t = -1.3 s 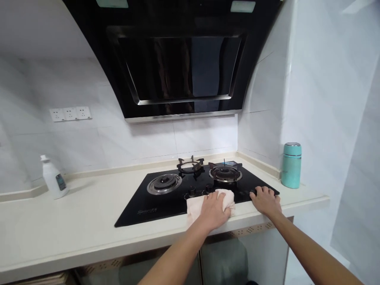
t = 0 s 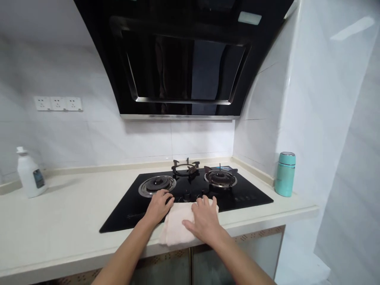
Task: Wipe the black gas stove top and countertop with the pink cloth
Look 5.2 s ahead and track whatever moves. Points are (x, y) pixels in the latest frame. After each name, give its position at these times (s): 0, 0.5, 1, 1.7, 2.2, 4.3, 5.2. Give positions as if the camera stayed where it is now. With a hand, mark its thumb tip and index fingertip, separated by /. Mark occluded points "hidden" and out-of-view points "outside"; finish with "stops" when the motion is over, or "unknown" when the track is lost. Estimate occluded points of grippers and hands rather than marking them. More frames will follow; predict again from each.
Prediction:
pink cloth: (185, 222) (244, 203) (230, 200) (211, 195) (202, 190) (207, 205) (163, 223)
left hand: (173, 200)/(174, 199) (178, 204)/(176, 198) (178, 205)/(176, 199) (179, 207)/(176, 200) (180, 207)/(177, 201) (178, 206)/(176, 203) (169, 198)/(172, 201)
right hand: (185, 222)/(193, 212) (250, 200)/(251, 200) unknown

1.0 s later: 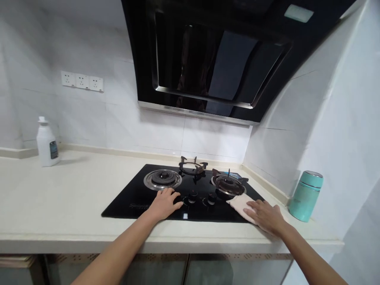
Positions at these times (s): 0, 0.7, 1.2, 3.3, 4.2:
pink cloth: (244, 211) (223, 201) (211, 192) (217, 211) (175, 224)
left hand: (182, 202)/(180, 195) (183, 204)/(180, 196) (184, 204)/(181, 197) (181, 203)/(180, 199) (174, 193)/(176, 196)

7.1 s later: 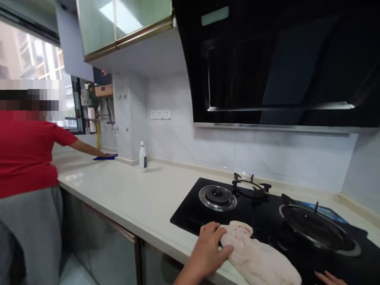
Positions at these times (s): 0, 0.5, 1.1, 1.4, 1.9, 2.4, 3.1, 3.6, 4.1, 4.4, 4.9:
pink cloth: (256, 256) (256, 256) (256, 256) (256, 256) (256, 256) (257, 259) (194, 228) (203, 221) (204, 217) (206, 215) (224, 208)
left hand: (223, 245)/(222, 230) (224, 245)/(223, 232) (222, 240)/(223, 230) (223, 241)/(223, 230) (223, 242)/(223, 231) (232, 244)/(232, 229) (206, 242)/(208, 218) (207, 233)/(206, 217) (204, 228)/(202, 214) (205, 227)/(204, 215) (232, 212)/(228, 204)

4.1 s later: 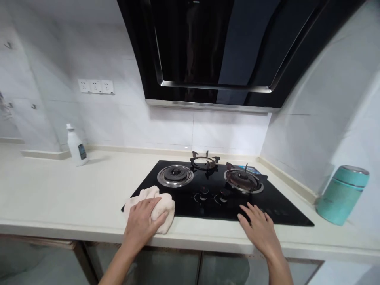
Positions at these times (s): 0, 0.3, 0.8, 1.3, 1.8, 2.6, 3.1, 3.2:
pink cloth: (150, 207) (153, 206) (176, 191) (196, 174) (209, 185) (208, 177) (194, 182) (191, 184)
left hand: (165, 212)/(163, 200) (167, 211)/(166, 199) (192, 189)/(189, 183) (212, 173)/(206, 169) (220, 190)/(217, 180) (223, 181)/(219, 172) (204, 187)/(200, 179) (202, 187)/(197, 180)

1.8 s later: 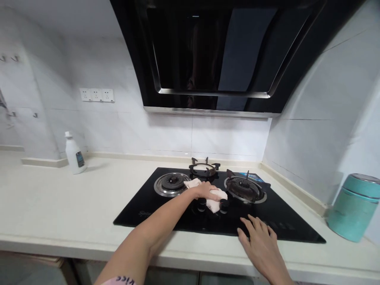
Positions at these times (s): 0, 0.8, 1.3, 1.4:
pink cloth: (208, 194) (207, 185) (193, 192) (189, 193)
left hand: (220, 200)/(217, 189) (223, 190)/(219, 180) (202, 196)/(198, 187) (200, 197)/(195, 189)

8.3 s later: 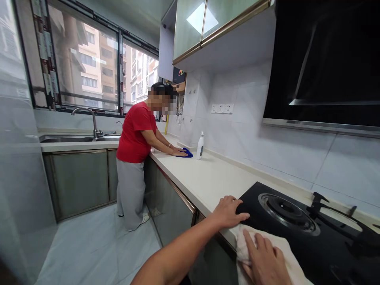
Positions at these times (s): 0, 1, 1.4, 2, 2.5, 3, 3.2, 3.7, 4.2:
pink cloth: (267, 255) hidden outside (313, 266) (319, 277) (294, 244) (275, 225) (288, 229) (302, 233)
left hand: (249, 215)/(243, 202) (244, 208)/(241, 203) (245, 208)/(240, 202) (243, 208)/(239, 204) (245, 212)/(240, 206) (246, 212)/(241, 206) (245, 210)/(241, 203) (239, 201)/(238, 197) (243, 208)/(238, 202)

